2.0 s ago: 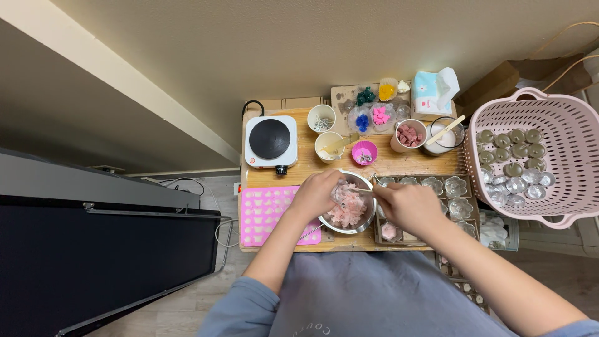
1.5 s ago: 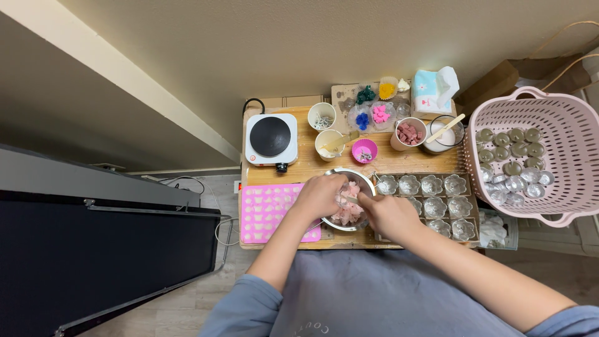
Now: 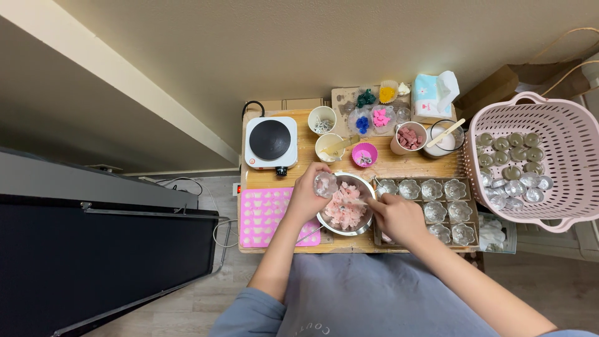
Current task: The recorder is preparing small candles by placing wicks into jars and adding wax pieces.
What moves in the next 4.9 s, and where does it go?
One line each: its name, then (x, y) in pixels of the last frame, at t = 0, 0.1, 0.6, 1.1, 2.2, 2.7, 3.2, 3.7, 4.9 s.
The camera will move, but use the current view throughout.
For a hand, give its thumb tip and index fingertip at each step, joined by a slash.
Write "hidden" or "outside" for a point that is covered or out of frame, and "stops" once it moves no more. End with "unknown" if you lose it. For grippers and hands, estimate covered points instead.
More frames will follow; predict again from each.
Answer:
flat wooden stick: (361, 198) (356, 202) (361, 192) (355, 204) (354, 193) (357, 205) (364, 199) (369, 196) (350, 202)
flower-shaped glass jar: (325, 184) (325, 187) (339, 193) (347, 202) (342, 200) (345, 200) (334, 192) (334, 191) (340, 198)
left hand: (335, 189)/(327, 171) (336, 193)/(325, 173) (345, 198)/(338, 179) (342, 209)/(340, 195) (343, 205)/(347, 185) (345, 202)/(348, 188) (323, 194)/(331, 179) (334, 203)/(344, 181) (348, 213)/(351, 190)
right hand: (375, 211)/(368, 201) (375, 210)/(366, 199) (377, 204)/(375, 193) (367, 212)/(362, 207) (378, 206)/(364, 193) (363, 210)/(365, 219) (377, 207)/(373, 201) (387, 206)/(385, 200) (363, 207)/(362, 206)

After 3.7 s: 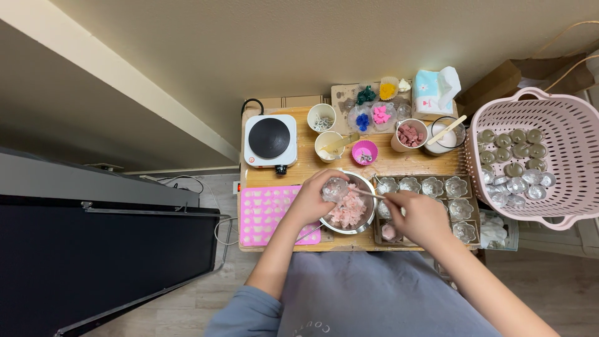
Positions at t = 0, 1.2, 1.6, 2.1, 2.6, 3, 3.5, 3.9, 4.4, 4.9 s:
flat wooden stick: (370, 194) (350, 200) (356, 190) (357, 191) (356, 197) (351, 206) (360, 201) (363, 189) (430, 183) (454, 200)
flower-shaped glass jar: (334, 189) (341, 197) (340, 197) (336, 199) (341, 193) (320, 184) (324, 184) (324, 179) (404, 210) (415, 236)
left hand: (335, 201)/(345, 179) (349, 211)/(351, 188) (342, 209)/(352, 189) (337, 211)/(347, 186) (339, 211)/(346, 185) (321, 196)/(322, 172) (334, 199)/(328, 172) (337, 193)/(325, 171) (400, 225)/(410, 200) (405, 246)/(422, 225)
right hand: (387, 204)/(385, 198) (364, 206)/(362, 204) (375, 197)/(365, 186) (381, 197)/(368, 189) (371, 200)/(368, 198) (368, 215)/(359, 203) (377, 210)/(373, 199) (379, 197)/(375, 203) (436, 194)/(427, 207) (456, 217)/(447, 228)

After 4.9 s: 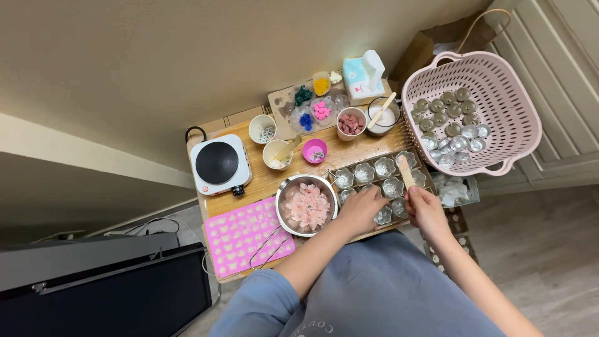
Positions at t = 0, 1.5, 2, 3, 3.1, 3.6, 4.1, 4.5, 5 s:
flat wooden stick: (406, 173) (393, 171) (344, 169) (306, 194) (307, 194) (300, 198) (303, 197) (306, 201) (316, 207)
flower-shaped glass jar: hidden (369, 223) (313, 198) (279, 206) (280, 204) (281, 205) (283, 205) (288, 209) (304, 221)
left hand: (376, 229)/(386, 204) (366, 235)/(368, 213) (340, 206)/(323, 180) (310, 204)/(292, 190) (311, 202)/(294, 188) (314, 199)/(295, 187) (308, 202)/(295, 190) (312, 211)/(302, 197) (320, 228)/(317, 208)
right hand: (412, 188)/(408, 201) (401, 185)/(397, 199) (355, 179)/(351, 193) (347, 207)/(317, 182) (345, 207)/(323, 187) (337, 212)/(319, 189) (337, 205)/(313, 186) (338, 205)/(314, 190) (347, 203)/(319, 202)

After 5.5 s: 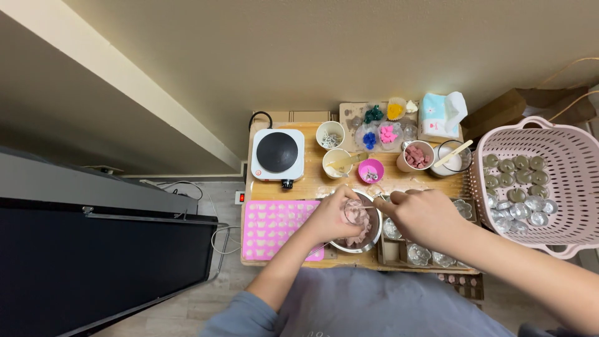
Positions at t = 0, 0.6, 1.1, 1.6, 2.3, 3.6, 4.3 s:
left hand: (361, 228)/(354, 200) (367, 223)/(355, 200) (369, 231)/(360, 211) (359, 229)/(362, 202) (344, 214)/(354, 199) (362, 217)/(355, 200) (358, 224)/(361, 201)
right hand: (401, 218)/(380, 201) (390, 226)/(378, 202) (392, 225)/(368, 202) (393, 212)/(373, 202) (377, 211)/(368, 204) (386, 223)/(381, 211) (385, 211)/(373, 203)

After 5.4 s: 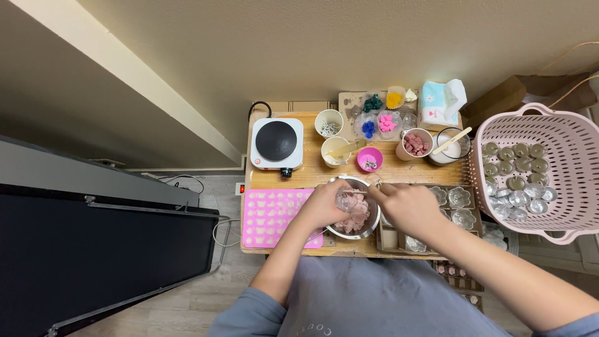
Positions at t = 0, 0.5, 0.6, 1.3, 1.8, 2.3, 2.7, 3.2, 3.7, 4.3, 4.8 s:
flat wooden stick: (358, 192) (358, 205) (359, 205) (356, 204) (365, 195) (360, 197) (362, 192) (370, 188) (368, 195) (361, 194) (351, 203)
left hand: (357, 215)/(349, 192) (356, 213)/(354, 198) (359, 213)/(354, 197) (343, 201)/(350, 186) (347, 202)/(342, 181) (337, 202)/(341, 190) (357, 201)/(349, 181) (352, 202)/(341, 183) (339, 206)/(342, 185) (358, 215)/(354, 193) (350, 225)/(354, 203)
right hand: (384, 203)/(375, 190) (376, 212)/(368, 204) (373, 212)/(367, 204) (370, 210)/(365, 203) (376, 201)/(375, 195) (377, 210)/(370, 195) (378, 195)/(375, 192) (386, 196)/(385, 192) (381, 203)/(381, 199) (391, 214)/(371, 190) (381, 218)/(364, 192)

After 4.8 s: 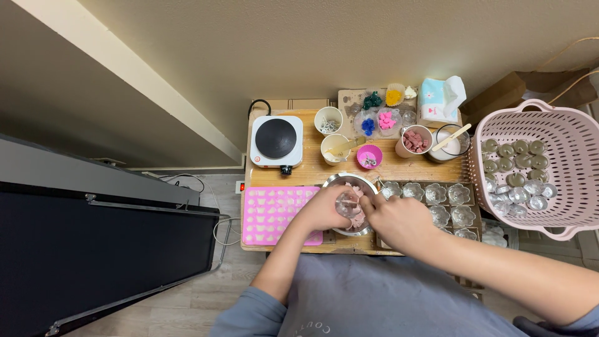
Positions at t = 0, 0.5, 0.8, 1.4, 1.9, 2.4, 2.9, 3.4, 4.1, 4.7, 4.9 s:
flat wooden stick: (351, 202) (353, 206) (355, 208) (363, 199) (363, 217) (361, 211) (370, 217) (365, 207) (372, 215) (434, 208) (417, 218)
flower-shaped glass jar: (347, 204) (348, 206) (350, 206) (346, 197) (321, 187) (318, 188) (324, 186) (333, 192) (340, 198) (386, 245) (363, 252)
left hand: (350, 224)/(354, 203) (348, 217)/(356, 198) (360, 218)/(357, 197) (362, 204)/(356, 185) (333, 194)/(318, 175) (333, 195)/(316, 176) (336, 196)/(317, 175) (341, 205)/(331, 180) (346, 210)/(344, 185) (382, 258)/(394, 233) (356, 261)/(369, 240)
right hand: (381, 217)/(364, 192) (384, 215)/(374, 201) (380, 217)/(365, 208) (381, 209)/(377, 198) (394, 229)/(372, 215) (391, 221)/(372, 208) (396, 225)/(379, 215) (379, 211)/(380, 217) (384, 228)/(381, 217) (442, 225)/(436, 223) (426, 236)/(419, 234)

